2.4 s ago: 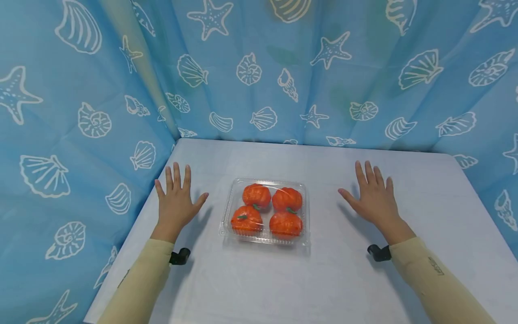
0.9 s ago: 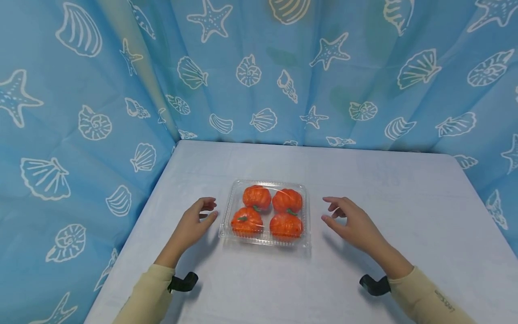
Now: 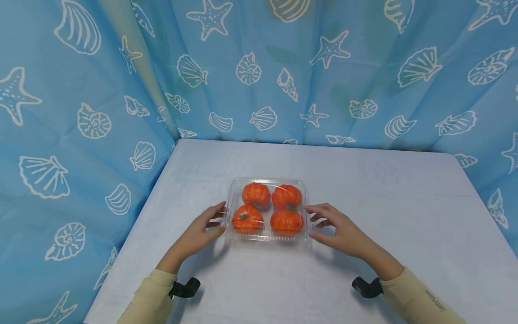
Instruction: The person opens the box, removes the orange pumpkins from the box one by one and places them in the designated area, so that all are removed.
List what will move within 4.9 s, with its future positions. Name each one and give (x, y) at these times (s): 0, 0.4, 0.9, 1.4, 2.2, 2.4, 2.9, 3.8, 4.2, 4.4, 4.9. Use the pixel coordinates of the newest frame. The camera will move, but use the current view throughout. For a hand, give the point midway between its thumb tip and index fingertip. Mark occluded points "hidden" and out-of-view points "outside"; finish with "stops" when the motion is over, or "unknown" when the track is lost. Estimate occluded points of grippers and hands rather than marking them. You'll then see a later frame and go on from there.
right hand: (308, 220) (305, 218) (301, 219) (299, 219) (299, 219) (298, 219) (298, 219) (296, 217) (298, 215) stops

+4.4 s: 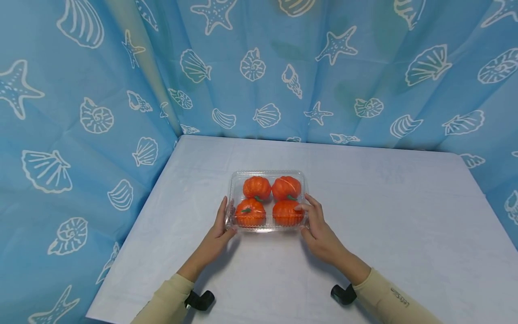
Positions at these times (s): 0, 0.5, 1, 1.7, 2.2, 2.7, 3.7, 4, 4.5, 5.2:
right hand: (302, 215) (304, 215) (305, 214) (306, 218) (306, 220) (309, 215) (312, 194) (312, 190) (315, 182) (313, 163)

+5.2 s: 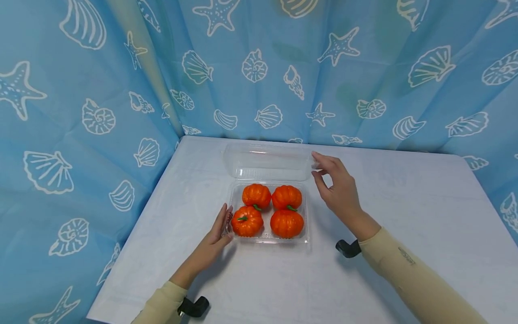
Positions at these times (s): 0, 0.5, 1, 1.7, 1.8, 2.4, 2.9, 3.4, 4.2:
right hand: (315, 164) (314, 154) (313, 149) (310, 154) (310, 156) (308, 162) (308, 167) (307, 172) (309, 171)

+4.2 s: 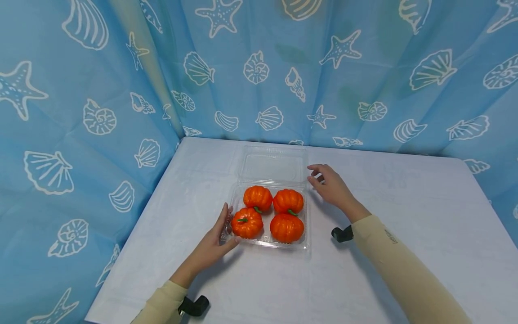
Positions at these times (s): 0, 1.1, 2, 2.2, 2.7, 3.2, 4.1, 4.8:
right hand: (310, 173) (299, 183) (287, 201) (287, 201) (288, 200) (287, 204) (292, 195) (300, 190)

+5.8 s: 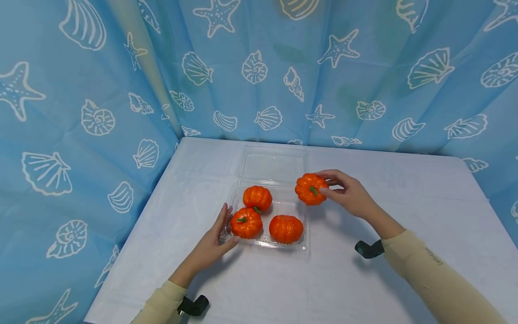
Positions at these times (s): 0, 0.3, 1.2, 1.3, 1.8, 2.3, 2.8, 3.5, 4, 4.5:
small orange pumpkin: (312, 189) (320, 189) (329, 201) stops
right hand: (320, 181) (328, 181) (337, 192) (337, 192) (339, 193) (338, 194) (338, 194) (339, 191) (341, 187) (335, 184)

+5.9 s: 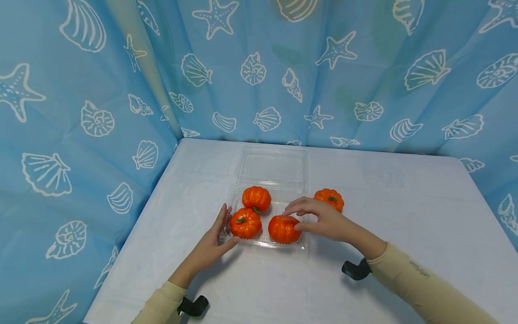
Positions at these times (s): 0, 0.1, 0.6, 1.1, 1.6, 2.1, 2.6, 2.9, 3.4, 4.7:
small orange pumpkin: (284, 229) (284, 229) (284, 229) (284, 226) (284, 225) (284, 224) (285, 223) (285, 224) (284, 222) (285, 213)
right hand: (291, 219) (288, 221) (285, 230) (284, 224) (283, 223) (284, 223) (283, 223) (283, 222) (286, 221) (291, 209)

